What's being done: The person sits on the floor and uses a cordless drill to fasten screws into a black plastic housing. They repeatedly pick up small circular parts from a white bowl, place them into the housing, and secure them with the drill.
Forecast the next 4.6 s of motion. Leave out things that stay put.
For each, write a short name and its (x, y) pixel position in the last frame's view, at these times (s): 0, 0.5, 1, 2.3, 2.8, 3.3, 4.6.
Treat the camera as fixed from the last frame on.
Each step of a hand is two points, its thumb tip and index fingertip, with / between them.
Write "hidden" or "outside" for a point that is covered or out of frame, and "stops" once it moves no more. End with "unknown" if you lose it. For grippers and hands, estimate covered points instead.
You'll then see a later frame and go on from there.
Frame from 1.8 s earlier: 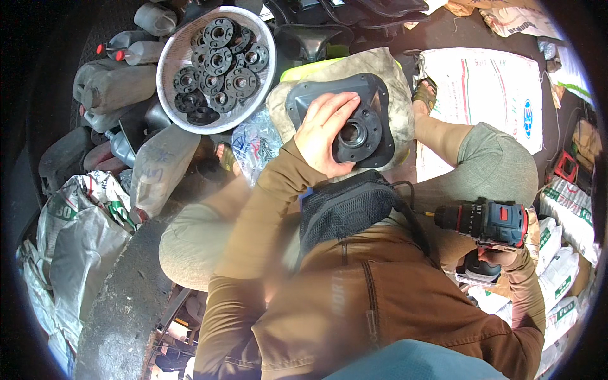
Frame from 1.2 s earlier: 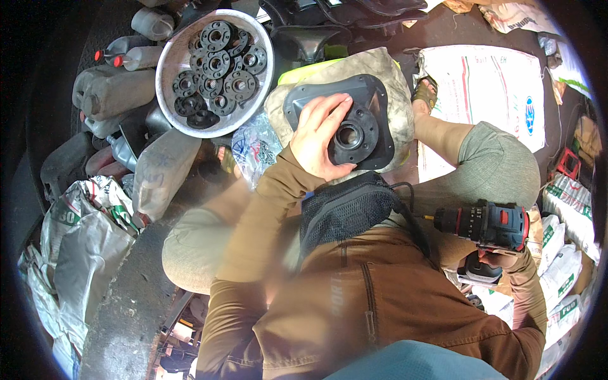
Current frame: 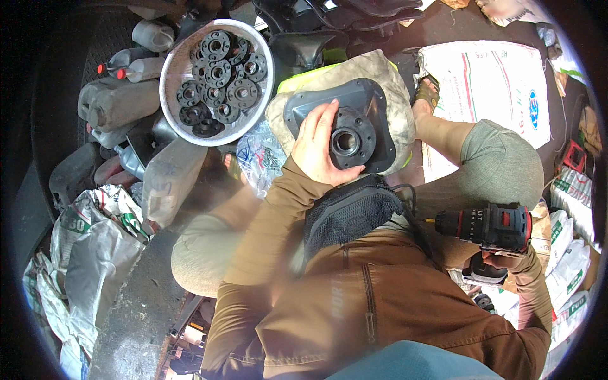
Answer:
blue and red cordless drill: (494, 231) (494, 230) (495, 224) (496, 209) (495, 206) stops
left hand: (357, 166)/(336, 101) (358, 167)/(338, 101) (345, 168)/(296, 83) (281, 138)/(278, 131) (281, 146)/(279, 140) (295, 120)/(284, 104) (286, 100)/(288, 107)
right hand: (486, 266)/(481, 244) (486, 261)/(483, 251) (489, 258)/(484, 244) (488, 235)/(489, 217) (489, 235)/(489, 212) stops

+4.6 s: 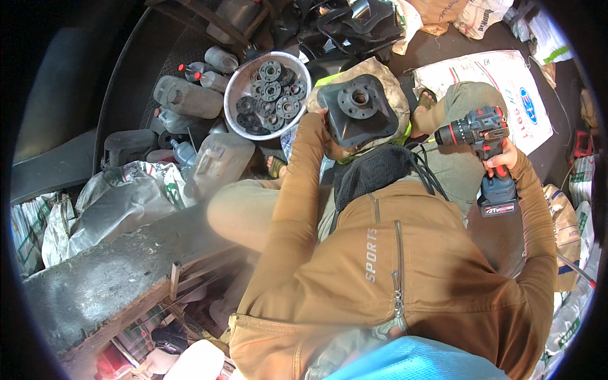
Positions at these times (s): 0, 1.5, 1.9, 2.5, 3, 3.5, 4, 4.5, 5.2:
blue and red cordless drill: (482, 135) (483, 144) (477, 140) (474, 137) (480, 142) (479, 149) (480, 148) (483, 144) (465, 156)
handful of silver screws: hidden hidden hidden hidden (291, 145) (367, 70) stops
left hand: (320, 107)/(321, 111) (314, 157)/(310, 150) (312, 153)/(310, 149) (311, 149)/(309, 148) (287, 142)/(287, 137) (362, 71)/(364, 68) (361, 81)/(369, 75) (335, 120)/(323, 97) (361, 141)/(334, 100)
right hand: (490, 164)/(480, 147) (489, 169)/(481, 156) (484, 168)/(476, 150) (483, 167)/(474, 149) (488, 169)/(478, 147) (488, 173)/(479, 151) (490, 172)/(481, 152) (491, 171)/(482, 154) (483, 192)/(481, 165)

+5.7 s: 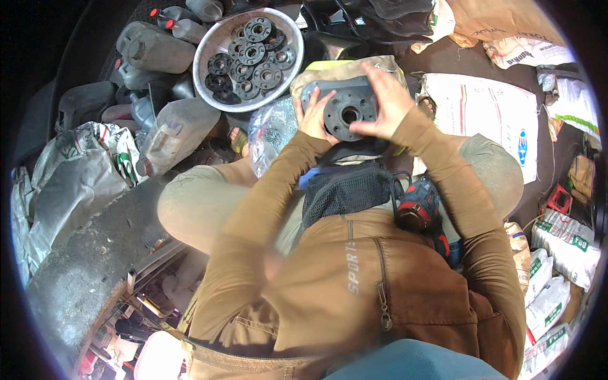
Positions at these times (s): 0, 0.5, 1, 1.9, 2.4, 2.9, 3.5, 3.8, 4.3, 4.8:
left hand: (347, 136)/(336, 95) (346, 136)/(337, 98) (311, 117)/(309, 97) (332, 113)/(328, 107) (332, 111)/(329, 107) (333, 110)/(332, 106) (325, 107)/(328, 105) (326, 108)/(329, 106) (297, 80)/(289, 71) (364, 61)/(359, 62)
right hand: (353, 123)/(361, 62) (349, 147)/(349, 88) (370, 119)/(372, 104) (362, 116)/(362, 110) (363, 113)/(361, 108) (362, 115)/(361, 107) (362, 114)/(361, 107) (362, 114)/(361, 106) (444, 112)/(441, 108) (421, 242)/(441, 219)

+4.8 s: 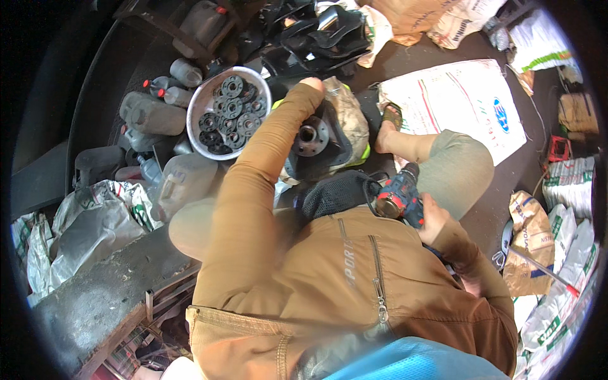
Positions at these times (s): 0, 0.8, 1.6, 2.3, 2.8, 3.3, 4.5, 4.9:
blue and red cordless drill: (401, 197) (458, 167) (421, 143) (411, 139) (382, 107) (367, 97) hidden (359, 99)
black round flange with holes: (310, 136) (310, 136) hidden hidden (314, 136) (319, 137) stops
silver screw: hidden hidden (321, 136) (322, 140) (315, 125) (309, 121) hidden hidden
left hand: (320, 90)/(317, 93) (327, 107)/(328, 104) (316, 145)/(312, 139) (317, 147)/(314, 140) (334, 157)/(295, 109) (332, 150)/(304, 113) stops
right hand: (407, 228)/(421, 201) (443, 208)/(449, 198) (426, 195)/(413, 177) (424, 179)/(400, 168) (404, 139)/(384, 120) (383, 120)/(378, 115) unknown

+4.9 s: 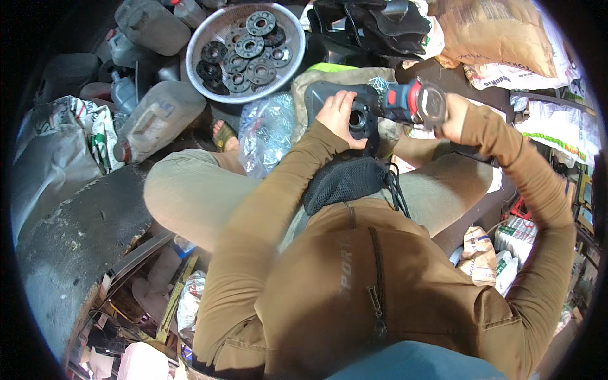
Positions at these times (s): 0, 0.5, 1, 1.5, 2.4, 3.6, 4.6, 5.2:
blue and red cordless drill: (412, 105) (440, 208) (422, 219) (422, 219) (413, 216) (450, 211) (474, 175) (458, 131)
silver screw: hidden hidden hidden hidden hidden hidden (383, 119) (358, 106)
left hand: (363, 140)/(355, 93) (346, 146)/(334, 86) (340, 130)/(336, 95) (339, 131)/(335, 100) (351, 77)/(350, 73) (374, 64)/(366, 59) (369, 114)/(379, 104) (332, 91)/(334, 71)
right hand: (437, 131)/(425, 121) (438, 235)/(436, 209) (378, 151)/(387, 96) (339, 139)/(343, 95) (426, 245)/(433, 219) (449, 241)/(449, 228) (459, 228)/(458, 210) (460, 186)/(451, 162)

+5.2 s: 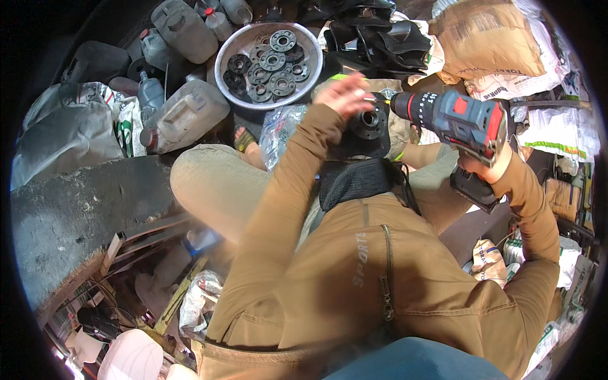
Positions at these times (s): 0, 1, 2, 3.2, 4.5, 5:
blue and red cordless drill: (458, 123) (405, 98) (403, 96) (466, 188) (481, 171) (478, 148)
silver screw: hidden hidden hidden hidden (398, 127) (386, 113)
left hand: (350, 92)/(351, 77) (363, 137)/(362, 105) (360, 138)/(361, 102) (374, 93)/(372, 88) (385, 129)/(392, 124) (372, 119)/(375, 112)
right hand: (464, 163)/(453, 141) (427, 123)/(412, 116) (425, 119)/(414, 109) (454, 210)/(454, 198) (474, 207)/(467, 188) (477, 187)/(468, 160)

